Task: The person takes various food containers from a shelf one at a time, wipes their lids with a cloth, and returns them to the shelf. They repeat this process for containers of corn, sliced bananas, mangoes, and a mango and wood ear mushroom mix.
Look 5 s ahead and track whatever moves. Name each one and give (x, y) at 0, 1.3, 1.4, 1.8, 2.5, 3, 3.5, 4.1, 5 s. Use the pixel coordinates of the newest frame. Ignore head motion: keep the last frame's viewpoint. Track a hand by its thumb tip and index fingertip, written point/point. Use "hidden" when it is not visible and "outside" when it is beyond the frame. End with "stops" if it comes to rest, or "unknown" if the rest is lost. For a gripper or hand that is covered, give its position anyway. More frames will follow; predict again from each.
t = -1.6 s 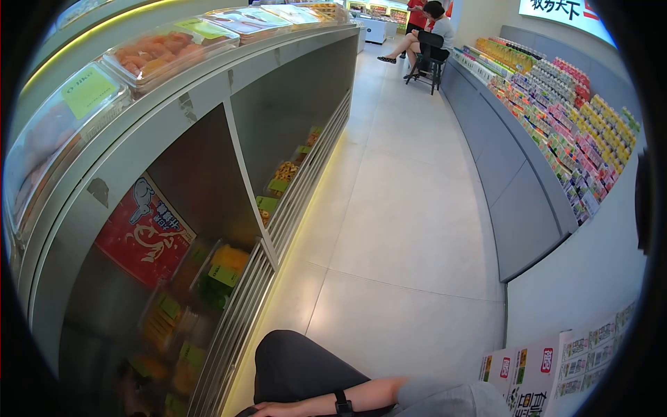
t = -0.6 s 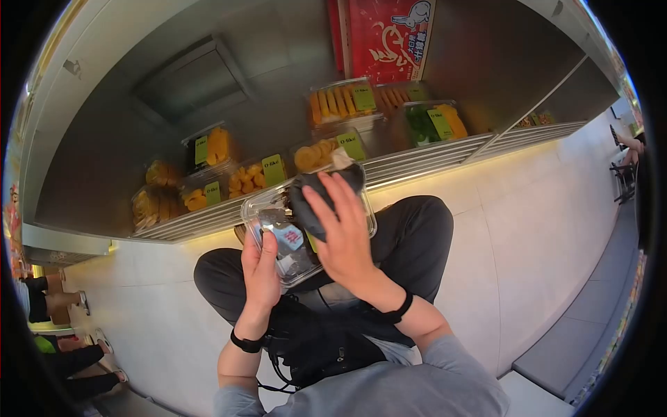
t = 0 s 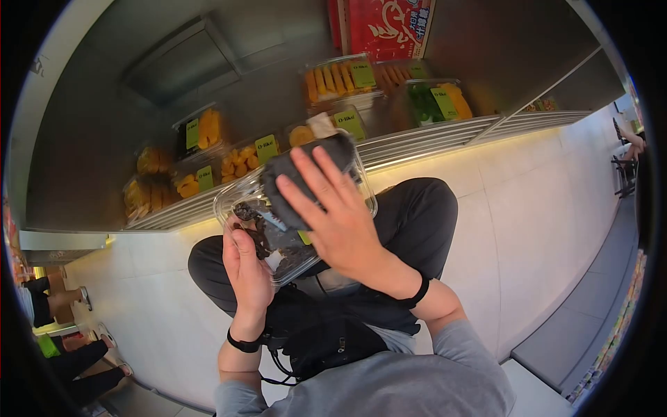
dark gray cloth: (305, 179) (369, 182) (365, 188) (349, 210) (326, 241) (322, 228) (324, 227) (326, 212) (327, 218)
clear box of mango and dark pieces: (294, 212) (258, 189) (278, 189) (302, 191) (199, 140) (186, 133) (194, 133) stops
left hand: (232, 231)/(247, 207) (206, 207)/(221, 193) (227, 203)/(239, 189) (246, 199)/(249, 198) (161, 151)/(159, 150) (164, 129)/(157, 134) (185, 136)/(169, 132) (336, 228)/(320, 189) (287, 204)/(292, 192)
right hand: (314, 218)/(290, 179) (374, 183)/(367, 165) (371, 181)/(353, 164) (372, 206)/(326, 196) (350, 220)/(324, 225) (340, 214)/(324, 217) (339, 214)/(324, 214) (326, 246)/(332, 194) (361, 216)/(351, 203)

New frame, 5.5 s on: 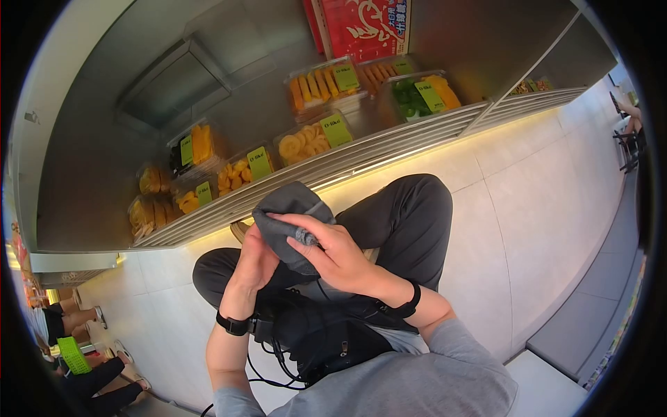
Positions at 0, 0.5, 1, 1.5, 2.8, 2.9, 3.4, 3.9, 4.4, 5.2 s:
dark gray cloth: (292, 221) (308, 230) (345, 215) (344, 215) (343, 220) (344, 220) (389, 181) (286, 206) (296, 217) (382, 159)
clear box of yellow fruit strips: (324, 83) (324, 83) (324, 83) (324, 85) (312, 69) (305, 68) (281, 156) (256, 186) (274, 190) (292, 197)
left hand: (250, 231)/(285, 211) (297, 238)/(308, 216) (294, 84)/(279, 92) (312, 82)/(295, 100) (291, 69)/(287, 78) (280, 68)/(280, 74) (248, 178)/(250, 163) (198, 216)/(223, 192) (208, 218)/(237, 194) (231, 217)/(247, 201)
right hand: (297, 248)/(282, 219) (314, 243)/(302, 203) (348, 213)/(342, 198) (349, 221)/(341, 203) (346, 224)/(340, 206) (347, 223)/(340, 205) (385, 197)/(397, 158) (306, 231)/(275, 199) (313, 238)/(281, 212) (384, 171)/(372, 155)

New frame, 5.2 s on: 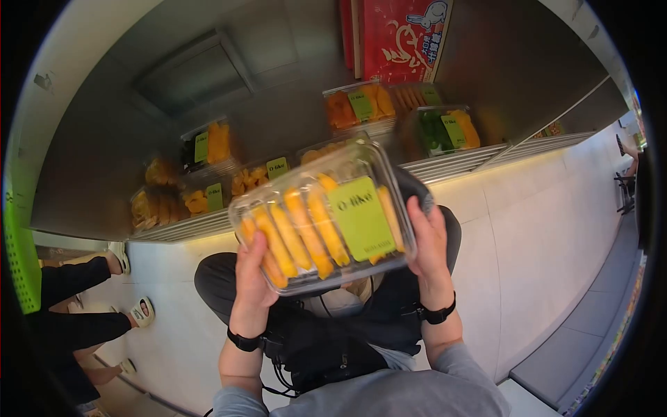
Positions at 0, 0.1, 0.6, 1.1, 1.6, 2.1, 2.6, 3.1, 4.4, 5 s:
dark gray cloth: (414, 193) (389, 195) (410, 214) (336, 255) (337, 250) (336, 252) (336, 253) (335, 254) (345, 251) (373, 243)
clear box of yellow fruit strips: (322, 219) (346, 229) (317, 229) (258, 114) (269, 129) (280, 135) stops
clear box of orange fruit and mango: (359, 106) (359, 106) (359, 106) (359, 106) (359, 106) (359, 106) (359, 106) (359, 106) (367, 89) (306, 215)
left hand: (257, 231)/(273, 216) (280, 233)/(294, 218) (272, 221)/(277, 214) (234, 105)/(229, 116) (252, 114)/(240, 116) (290, 133)/(278, 115) (300, 146)/(300, 129) (318, 109)/(305, 112) (340, 77)/(342, 86) (251, 229)/(259, 209)
right hand: (415, 205)/(404, 187) (402, 218)/(378, 205) (414, 217)/(376, 216) (353, 241)/(331, 240) (351, 237)/(334, 236) unknown

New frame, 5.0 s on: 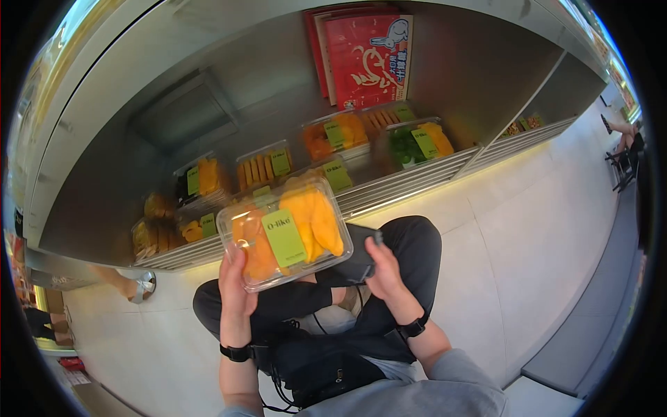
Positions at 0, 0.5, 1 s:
dark gray cloth: (352, 256) (295, 262) (316, 246)
clear box of orange fruit and mango: (285, 234) (313, 251) (326, 250)
left hand: (238, 248)/(245, 232) (269, 270)/(278, 252) (277, 270)/(287, 250)
right hand: (371, 241)/(359, 235) (304, 287)/(285, 254) (325, 276)/(304, 244)

